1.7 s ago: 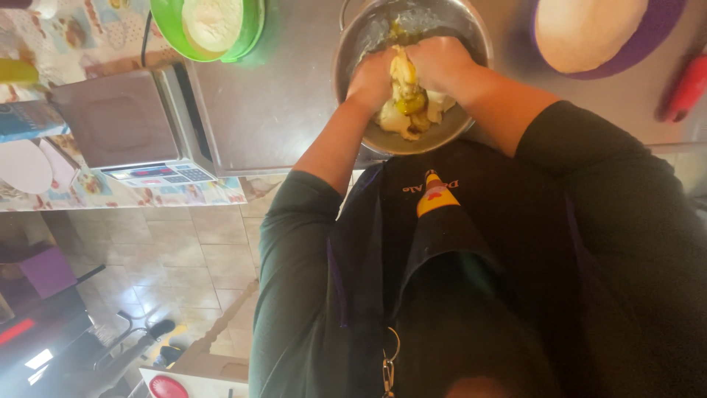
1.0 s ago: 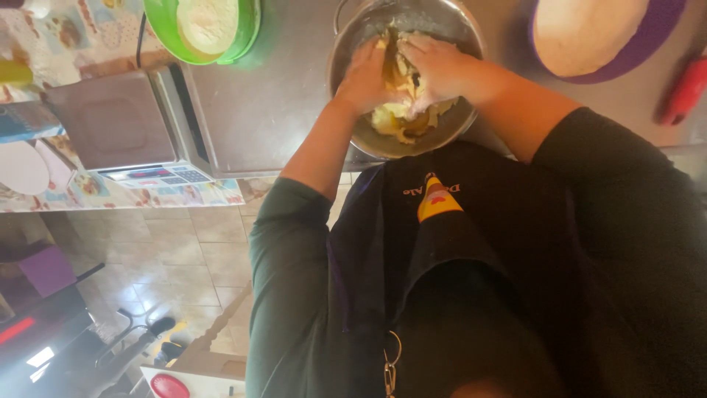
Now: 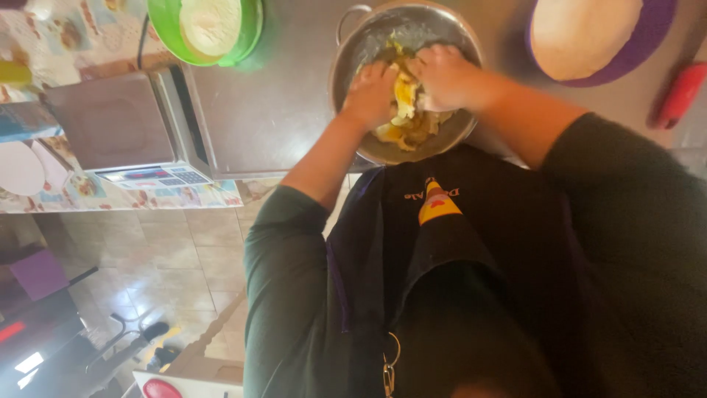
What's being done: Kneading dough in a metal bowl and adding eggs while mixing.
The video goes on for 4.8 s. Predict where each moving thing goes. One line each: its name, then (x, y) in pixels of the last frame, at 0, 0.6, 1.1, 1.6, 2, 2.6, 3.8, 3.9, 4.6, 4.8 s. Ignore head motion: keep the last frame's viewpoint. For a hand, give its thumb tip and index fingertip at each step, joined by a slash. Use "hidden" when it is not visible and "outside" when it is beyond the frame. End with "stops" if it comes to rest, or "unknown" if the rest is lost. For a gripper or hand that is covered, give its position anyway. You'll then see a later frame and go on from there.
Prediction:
yellow dough: (407, 102) (407, 96) (413, 97) (403, 94) (400, 96) (411, 94) (400, 86) (399, 81) (405, 89) (406, 86)
left hand: (388, 104)/(393, 67) (393, 84)/(396, 64) (390, 100)/(398, 72) (377, 116)/(385, 74) (379, 76)/(383, 66) (398, 97)/(401, 56) (387, 113)/(371, 54) (386, 107)/(362, 61) (404, 97)/(400, 61) (389, 126)/(402, 92)
right hand: (429, 100)/(412, 59) (437, 77)/(432, 65) (434, 75)/(418, 62) (427, 118)/(397, 64) (415, 69)/(407, 60) (449, 82)/(435, 54) (437, 94)/(427, 48) (430, 95)/(433, 43) (411, 97)/(395, 56) (430, 124)/(412, 88)

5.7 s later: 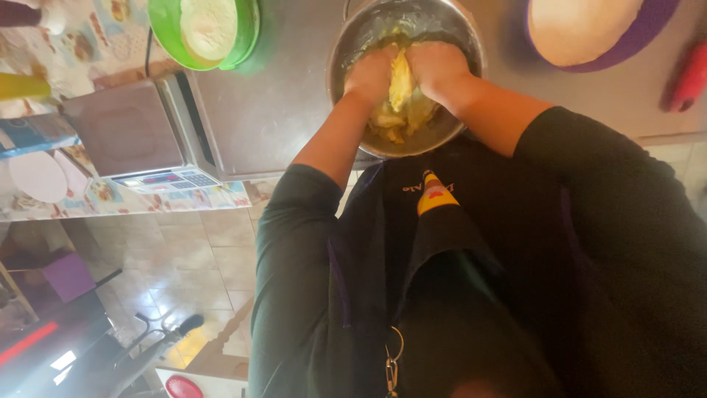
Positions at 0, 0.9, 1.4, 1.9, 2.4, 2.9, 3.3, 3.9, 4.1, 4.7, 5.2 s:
yellow dough: (401, 91) (405, 77) (405, 71) (397, 56) (398, 60) (400, 79) (399, 90) (395, 84) (395, 83) (390, 79) (386, 74)
metal mixing bowl: (407, 77) (411, 73) (409, 71) (402, 61) (401, 68) (406, 74) (404, 77) (405, 77) (406, 81) (401, 80) (395, 76)
left hand: (392, 59)/(395, 55) (387, 91)/(382, 71) (392, 98)/(380, 67) (413, 69)/(425, 54) (407, 98)/(417, 61) (384, 116)/(390, 53) (375, 80)/(385, 65) (374, 100)/(363, 75) (382, 114)/(371, 111) (398, 121)/(388, 117) (374, 107)/(366, 104)
right hand: (420, 62)/(422, 64) (433, 89)/(426, 69) (431, 83)/(426, 39) (441, 70)/(445, 15) (431, 95)/(427, 25) (427, 81)/(418, 57) (416, 64)/(413, 61) (431, 97)/(421, 74) (426, 98)/(427, 92) (421, 86)/(412, 66) (424, 102)/(427, 89)

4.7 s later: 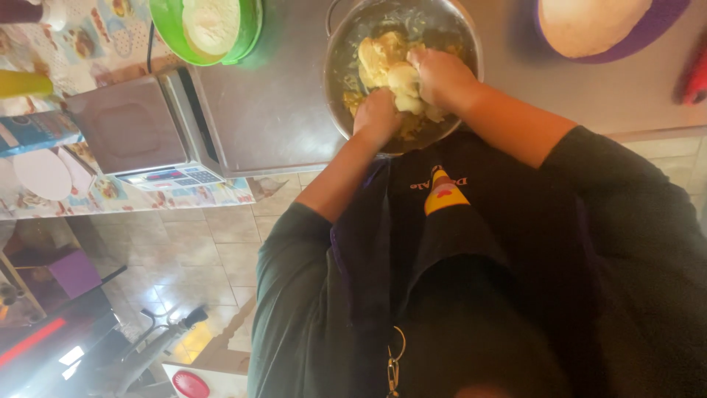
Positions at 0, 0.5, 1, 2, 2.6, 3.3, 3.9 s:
yellow dough: (392, 73) (388, 68) (387, 83) (392, 55) (393, 66) (401, 79) (396, 60)
left hand: (401, 116)/(390, 112) (376, 102)/(369, 99) (401, 130)/(395, 125) (388, 66)/(403, 40) (378, 105)/(369, 74) (377, 91)/(377, 72) (388, 99)/(376, 82)
right hand: (424, 80)/(414, 59) (427, 97)/(430, 83) (412, 98)/(421, 87) (436, 87)/(435, 67) (438, 87)/(404, 32) (427, 75)/(416, 58) (421, 67)/(431, 69)

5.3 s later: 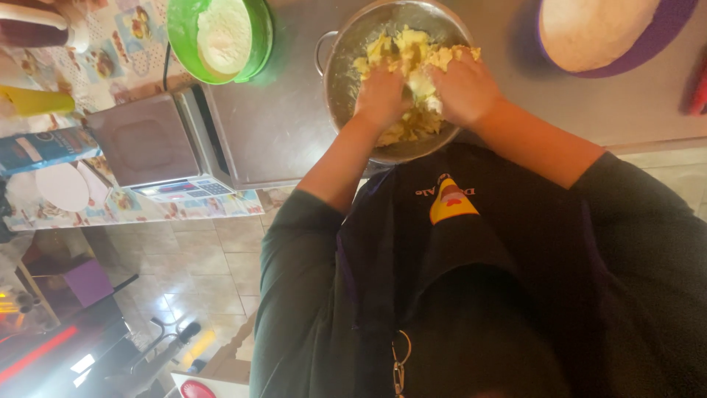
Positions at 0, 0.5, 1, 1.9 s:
yellow dough: (411, 80) (408, 79) (400, 74) (392, 74)
metal mixing bowl: (399, 82) (397, 82) (398, 82) (383, 82)
left hand: (401, 98)/(396, 71) (413, 108)/(396, 93) (425, 101)/(425, 96) (376, 128)/(376, 98)
right hand: (448, 94)/(436, 72) (455, 77)/(456, 70) (477, 8)/outside outside

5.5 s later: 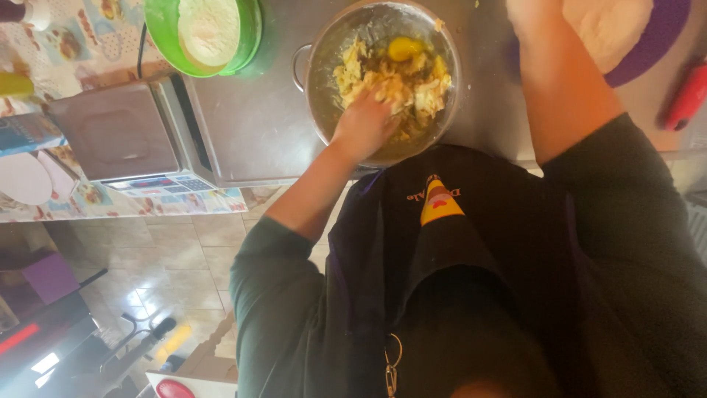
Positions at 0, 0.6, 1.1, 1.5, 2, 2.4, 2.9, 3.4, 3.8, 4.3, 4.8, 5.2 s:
yellow dough: (392, 84) (387, 87) (385, 97) (379, 98) (383, 85) (385, 85) (382, 83) (382, 78) (390, 77) (390, 85) (384, 92) (387, 77)
left hand: (394, 119)/(395, 94) (370, 113)/(372, 69) (362, 87)/(372, 76) (371, 131)/(350, 98) (381, 92)/(361, 61) (374, 105)/(362, 66) (372, 128)/(363, 126) (388, 120)/(376, 117) (367, 102)/(365, 96) (367, 85)/(373, 72) (364, 106)/(346, 58) (376, 72)/(361, 74)

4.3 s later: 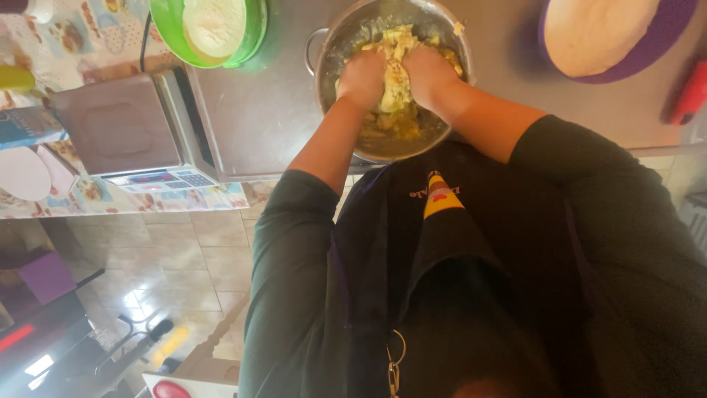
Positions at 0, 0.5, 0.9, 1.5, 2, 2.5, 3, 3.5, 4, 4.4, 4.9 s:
metal mixing bowl: (394, 80) (390, 82) (396, 81) (395, 83) (390, 84) (389, 80) (385, 83) (392, 82) (389, 87) (384, 89) (379, 86)
left hand: (371, 74)/(377, 61) (368, 95)/(351, 45) (381, 60)/(365, 62) (383, 69)/(389, 87) (389, 108)/(388, 102) (386, 111)/(375, 81) (367, 78)/(370, 77) (369, 113)/(352, 102) (384, 117)/(374, 116) (374, 102)/(378, 65) (373, 85)/(372, 85)
right hand: (424, 76)/(417, 74) (420, 87)/(399, 48) (394, 67)/(394, 75) (402, 67)/(400, 70) (418, 77)/(420, 78) (419, 77)/(413, 72) (411, 75)/(409, 72) (426, 112)/(412, 79) (426, 110)/(418, 79) (426, 112)/(422, 82) (407, 93)/(401, 77)

